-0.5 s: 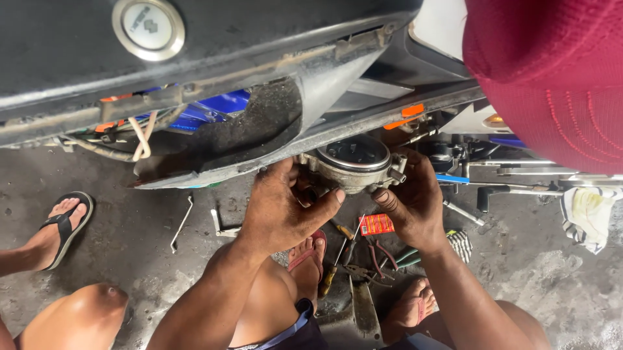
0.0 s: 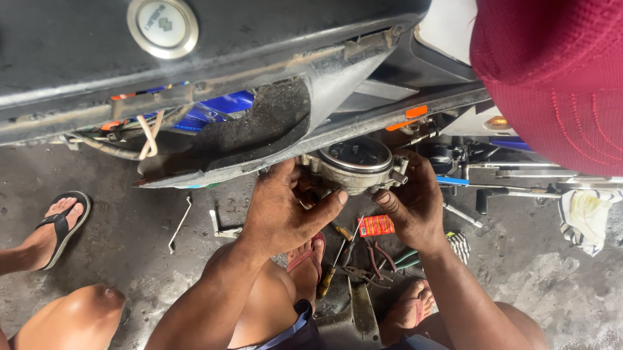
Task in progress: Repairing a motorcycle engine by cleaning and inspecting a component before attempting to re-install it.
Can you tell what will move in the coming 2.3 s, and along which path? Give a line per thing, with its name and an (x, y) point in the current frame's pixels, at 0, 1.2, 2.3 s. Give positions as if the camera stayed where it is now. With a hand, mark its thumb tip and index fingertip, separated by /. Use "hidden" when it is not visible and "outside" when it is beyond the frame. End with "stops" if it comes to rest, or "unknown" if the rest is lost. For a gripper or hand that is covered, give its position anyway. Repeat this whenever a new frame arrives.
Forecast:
round metal engine cylinder head: (356, 165) (350, 182) (359, 180)
left hand: (339, 196)/(325, 175) (332, 213)/(314, 170) (343, 171)/(331, 174)
right hand: (378, 191)/(396, 154) (346, 217)/(380, 158) (343, 215)/(371, 155)

